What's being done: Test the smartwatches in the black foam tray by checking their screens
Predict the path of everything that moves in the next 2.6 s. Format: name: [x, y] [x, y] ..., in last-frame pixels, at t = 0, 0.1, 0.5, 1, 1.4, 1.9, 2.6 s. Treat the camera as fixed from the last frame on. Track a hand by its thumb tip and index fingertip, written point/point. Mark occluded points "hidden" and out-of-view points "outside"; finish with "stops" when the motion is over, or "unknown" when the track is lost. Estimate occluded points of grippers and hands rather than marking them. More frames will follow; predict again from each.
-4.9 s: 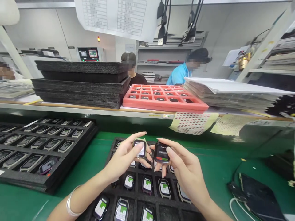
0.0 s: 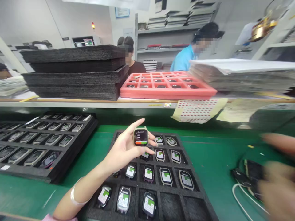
light green smartwatch: [141, 137] [137, 136] [131, 133] [133, 136] [134, 136] [132, 137] [145, 150]
black smartwatch: hidden [206, 131] [169, 134] [163, 136] [163, 138] [160, 139] [170, 158]
left hand: [148, 147]/[146, 118] [145, 144]/[142, 117] [138, 139]/[137, 115] [142, 146]/[140, 117] [144, 143]/[141, 116] [141, 135]/[142, 118] [159, 171]/[149, 130]

